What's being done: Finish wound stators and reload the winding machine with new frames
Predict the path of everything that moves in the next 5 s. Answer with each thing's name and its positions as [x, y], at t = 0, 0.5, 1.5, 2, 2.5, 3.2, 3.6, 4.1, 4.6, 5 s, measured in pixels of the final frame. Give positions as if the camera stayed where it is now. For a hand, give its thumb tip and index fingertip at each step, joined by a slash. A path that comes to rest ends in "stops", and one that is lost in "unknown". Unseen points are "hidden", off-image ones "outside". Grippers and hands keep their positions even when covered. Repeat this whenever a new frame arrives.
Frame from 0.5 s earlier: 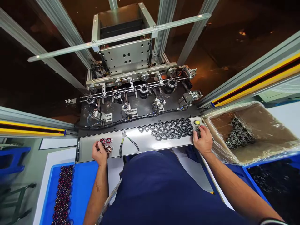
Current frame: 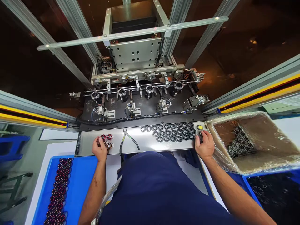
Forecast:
left hand: [100, 137]/[98, 135] [101, 137]/[99, 135] [92, 142]/[93, 138] [81, 134]/[77, 134] [97, 103]/[96, 94] [100, 105]/[98, 95] [100, 104]/[97, 96] [111, 99]/[108, 91] [123, 102]/[123, 92] [123, 104]/[123, 92]
right hand: [196, 135]/[199, 130] [196, 137]/[199, 131] [139, 104]/[135, 98] [97, 98]/[99, 100] unknown

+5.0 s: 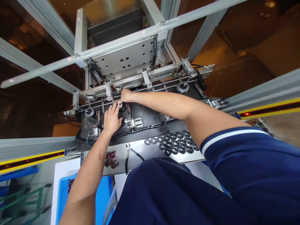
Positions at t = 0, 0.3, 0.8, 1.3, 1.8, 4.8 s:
left hand: [120, 117]/[119, 104] [121, 117]/[119, 104] [132, 113]/[129, 100] [151, 108]/[150, 99] [152, 107]/[152, 94] [173, 100]/[187, 86]
right hand: [118, 103]/[120, 101] [151, 93]/[150, 93] [154, 94]/[152, 96] unknown

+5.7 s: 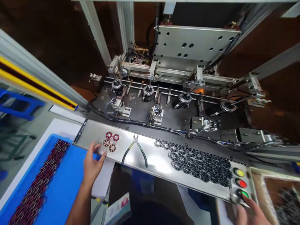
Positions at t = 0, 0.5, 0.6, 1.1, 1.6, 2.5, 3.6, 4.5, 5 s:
copper-wound stator: [106, 143] [106, 143] [106, 143] [93, 160] outside outside outside outside outside
right hand: [234, 199]/[237, 184] [230, 200]/[251, 197] [228, 199]/[251, 200] [236, 212]/[265, 221] [183, 208]/[183, 197] outside outside outside outside

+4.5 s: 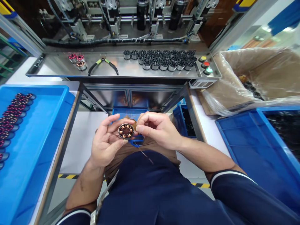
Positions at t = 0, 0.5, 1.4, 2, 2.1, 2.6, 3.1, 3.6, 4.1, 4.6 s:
left hand: [128, 140]/[120, 116] [134, 133]/[123, 116] [135, 135]/[126, 122] [136, 138]/[130, 121] [136, 137]/[129, 120] [133, 133]/[125, 117] [133, 134]/[127, 118] [131, 138]/[128, 122] [130, 135]/[125, 119] [132, 139]/[129, 123]
right hand: [135, 128]/[140, 130] [134, 129]/[139, 133] [135, 130]/[136, 124] [138, 124]/[141, 129] [138, 124]/[140, 127] [136, 126]/[139, 129] [137, 124]/[139, 130] [133, 135]/[131, 131] [135, 135]/[137, 138] [135, 141]/[133, 128]

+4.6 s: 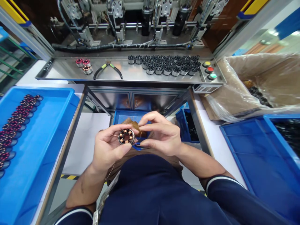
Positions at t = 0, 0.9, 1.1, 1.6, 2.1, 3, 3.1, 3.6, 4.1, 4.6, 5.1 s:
copper-wound stator: [126, 137] [135, 135] [133, 136] [132, 131] [135, 128] [161, 165] [157, 163] [146, 141] [146, 109] [160, 92] [135, 125]
left hand: [134, 144]/[132, 128] [143, 144]/[136, 126] [143, 143]/[133, 126] [140, 144]/[129, 119] [128, 136]/[134, 123] [158, 171]/[151, 151] [157, 171]/[148, 151] [150, 148]/[138, 140] [144, 116]/[135, 110] [154, 84]/[162, 96] [137, 127]/[137, 114]
right hand: [138, 147]/[136, 134] [144, 142]/[140, 145] [143, 139]/[139, 139] [140, 129]/[140, 135] [143, 126]/[143, 132] [176, 173]/[176, 178] [172, 168]/[173, 175] [154, 134]/[152, 141] [151, 103]/[152, 109] [167, 93]/[167, 95] [152, 134]/[152, 96]

